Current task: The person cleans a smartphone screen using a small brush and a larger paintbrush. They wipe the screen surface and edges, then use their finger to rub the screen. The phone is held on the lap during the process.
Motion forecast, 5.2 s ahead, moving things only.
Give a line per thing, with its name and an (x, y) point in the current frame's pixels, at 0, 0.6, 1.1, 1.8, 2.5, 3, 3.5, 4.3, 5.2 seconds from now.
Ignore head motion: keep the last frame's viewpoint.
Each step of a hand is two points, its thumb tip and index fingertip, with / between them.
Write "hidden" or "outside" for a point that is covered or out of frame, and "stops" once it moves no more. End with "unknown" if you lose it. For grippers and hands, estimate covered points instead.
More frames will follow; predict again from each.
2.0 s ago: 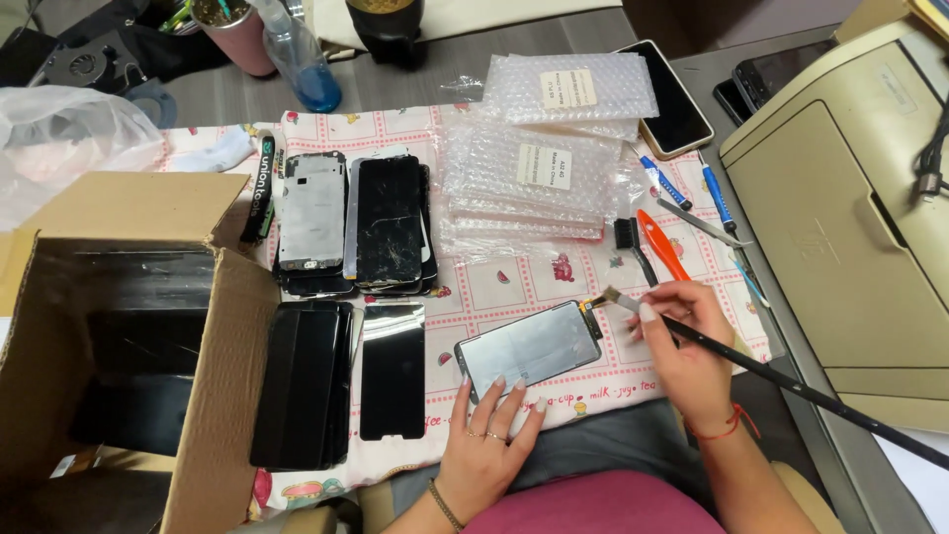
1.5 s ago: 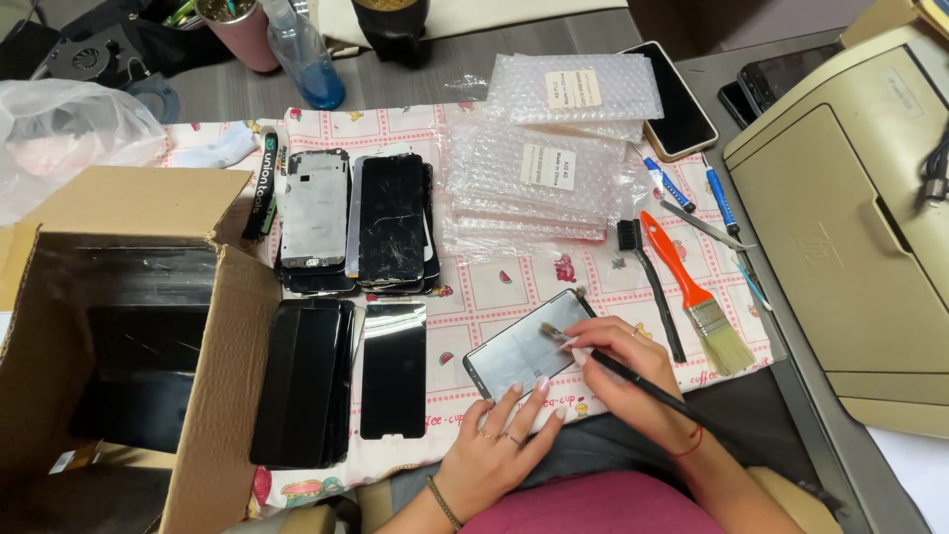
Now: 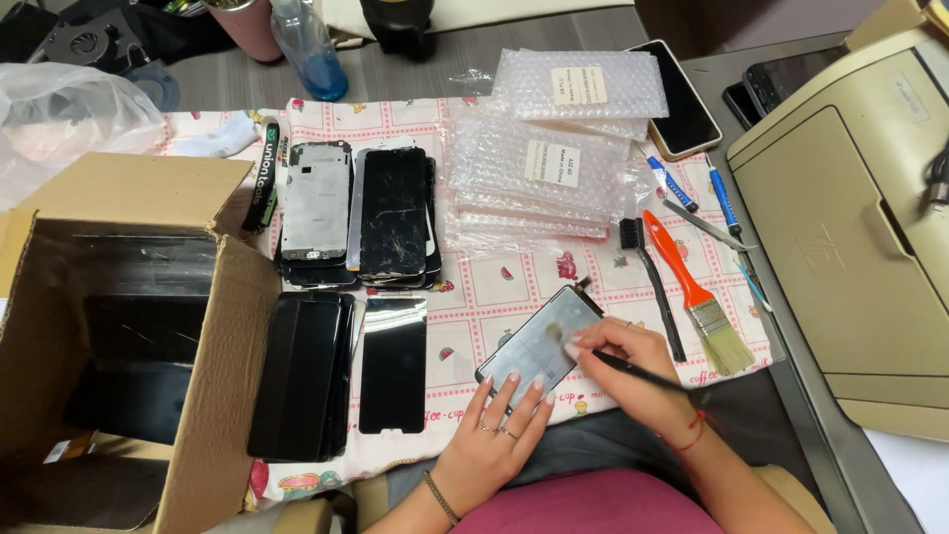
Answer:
long thin black paintbrush: (652, 378) (667, 384) (693, 414) (673, 409) (615, 365) (600, 390) (648, 424) (637, 435) (678, 395)
left hand: (532, 422)/(552, 401) (535, 422)/(552, 400) (535, 420)/(552, 399) (537, 422)/(551, 400) (545, 460)/(546, 456) (542, 458)/(548, 454) (546, 455)/(550, 449) (548, 451)/(547, 450) (545, 458)/(541, 455)
right hand: (577, 349)/(579, 354) (593, 336)/(609, 362) (618, 342)/(625, 354) (565, 378)/(579, 394) (543, 345)/(553, 358) (513, 386)/(528, 398) (547, 412)/(555, 421) (539, 388)/(547, 395) (619, 339)/(627, 348)

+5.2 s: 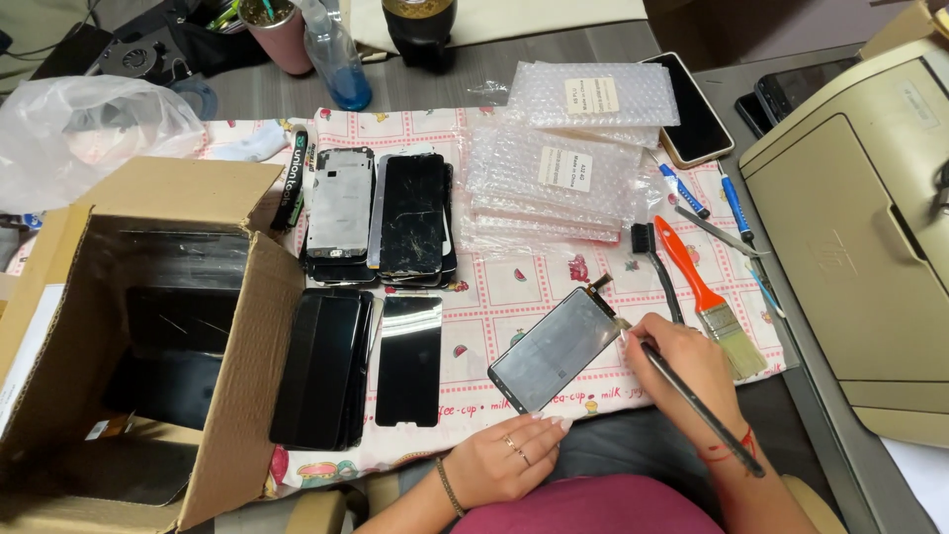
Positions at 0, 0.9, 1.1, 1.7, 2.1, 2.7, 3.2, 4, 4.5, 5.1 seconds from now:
long thin black paintbrush: (690, 398) (704, 357) (681, 349) (645, 356) (690, 322) (692, 327) (652, 338) (683, 320) (672, 329) (653, 335)
right hand: (630, 342)/(639, 351) (603, 331)/(597, 339) (592, 334)/(589, 345) (607, 314)/(600, 312) (589, 319)/(587, 333) (585, 323)/(580, 333) (587, 315)/(585, 320) (578, 323)/(574, 332) (582, 313)/(578, 318) (573, 319)/(567, 319)

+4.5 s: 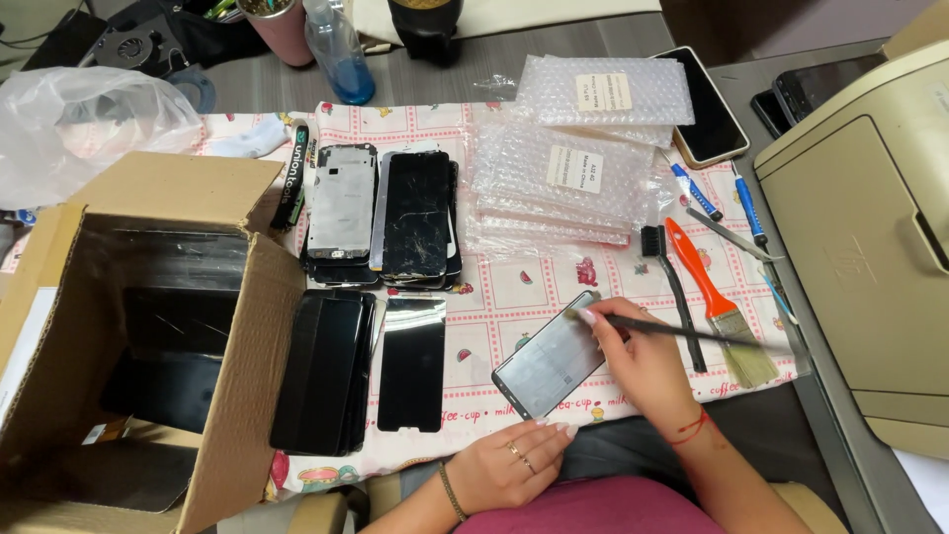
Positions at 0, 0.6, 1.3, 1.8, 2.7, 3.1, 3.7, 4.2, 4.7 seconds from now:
long thin black paintbrush: (685, 332) (665, 338) (669, 350) (666, 354) (719, 323) (734, 308) (712, 282) (677, 279) (680, 369)
right hand: (593, 314)/(587, 318) (583, 320)/(576, 320) (589, 306)/(585, 306) (585, 309)/(579, 309) (605, 320)/(599, 325) (634, 320)/(624, 331) (632, 322)/(626, 344) (605, 322)/(608, 348) (580, 337)/(573, 340)

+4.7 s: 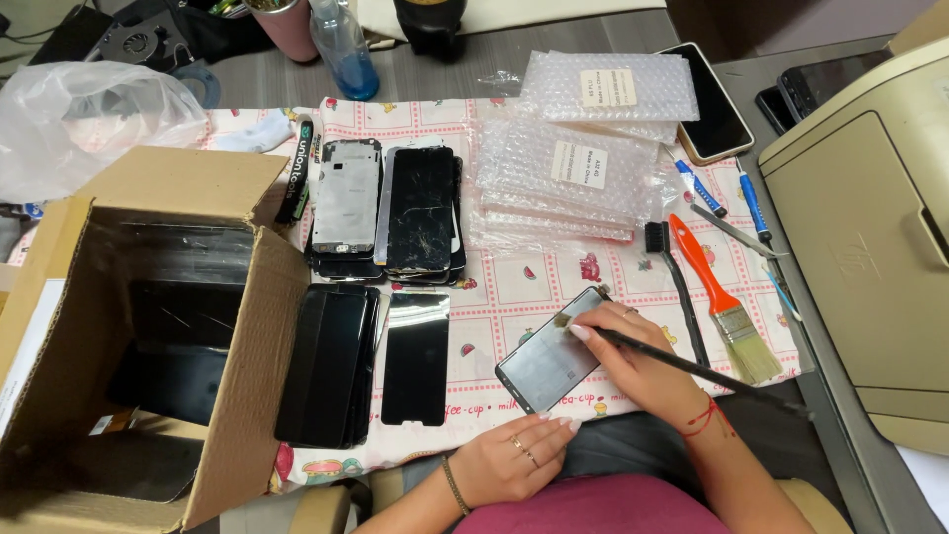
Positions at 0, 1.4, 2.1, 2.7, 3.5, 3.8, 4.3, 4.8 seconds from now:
long thin black paintbrush: (682, 363) (584, 335) (637, 402) (622, 393) (628, 439) (628, 416) (592, 347) (608, 390)
right hand: (582, 332)/(576, 334) (541, 375)/(581, 392) (535, 385)/(525, 387) (529, 391)/(530, 398) (526, 389)/(512, 391) (528, 384)/(516, 389) (527, 378)/(549, 399) (526, 380)/(525, 388)

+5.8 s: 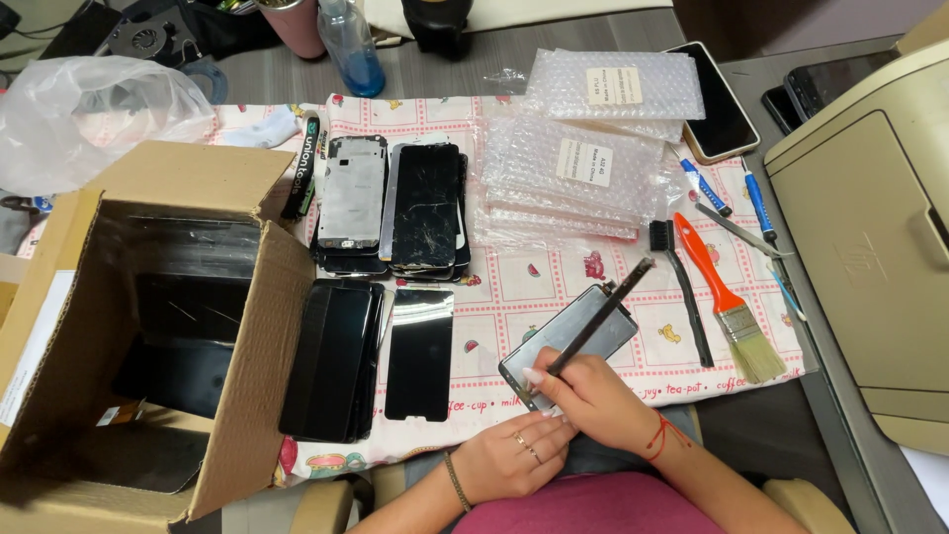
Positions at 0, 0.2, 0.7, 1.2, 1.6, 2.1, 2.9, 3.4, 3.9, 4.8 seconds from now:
long thin black paintbrush: (593, 325) (593, 330) (575, 343) (600, 378) (548, 317) (544, 318) (548, 307) (589, 305) (675, 290) (636, 298)
right hand: (534, 371)/(547, 389) (533, 371)/(548, 391) (532, 373)/(556, 392) (533, 371)/(529, 379) (530, 374)/(563, 396) (532, 371)/(564, 396) (536, 364)/(565, 384) (550, 352)/(543, 358) (578, 332)/(569, 339) (566, 355)/(571, 373)

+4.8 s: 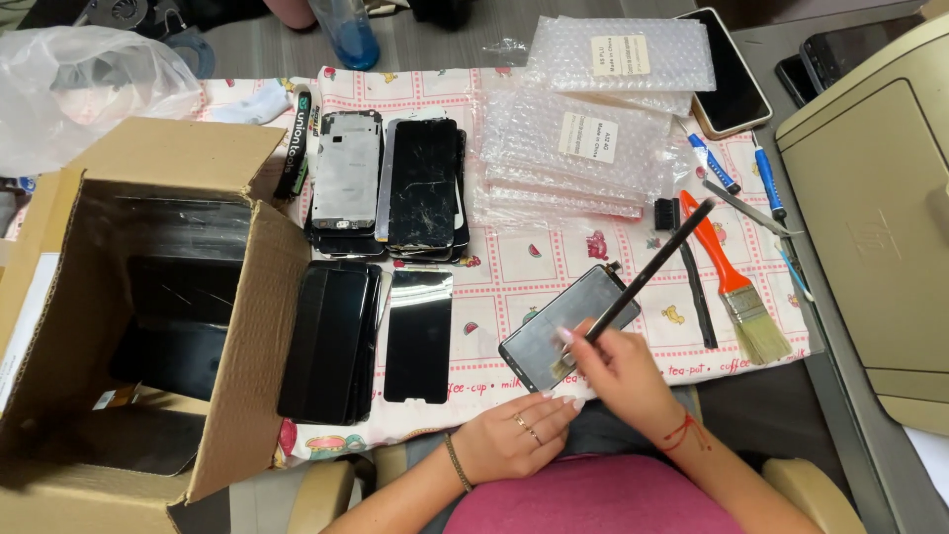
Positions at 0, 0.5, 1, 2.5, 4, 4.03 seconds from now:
long thin black paintbrush: (639, 282) (721, 270) (658, 316) (731, 218) stops
small black toothbrush-style brush: (692, 273) (692, 273) (692, 273) (701, 272) (638, 341) (647, 331)
left hand: (567, 436)/(561, 437) (567, 436)/(561, 438) (565, 438)/(561, 440) (571, 437)/(565, 437) (532, 403)/(550, 388) (531, 403)/(549, 389)
right hand: (567, 341)/(572, 358) (632, 276)/(633, 289) (554, 327)/(543, 335) (713, 282)/(718, 278) (613, 334)/(593, 293) (618, 326)/(600, 285)

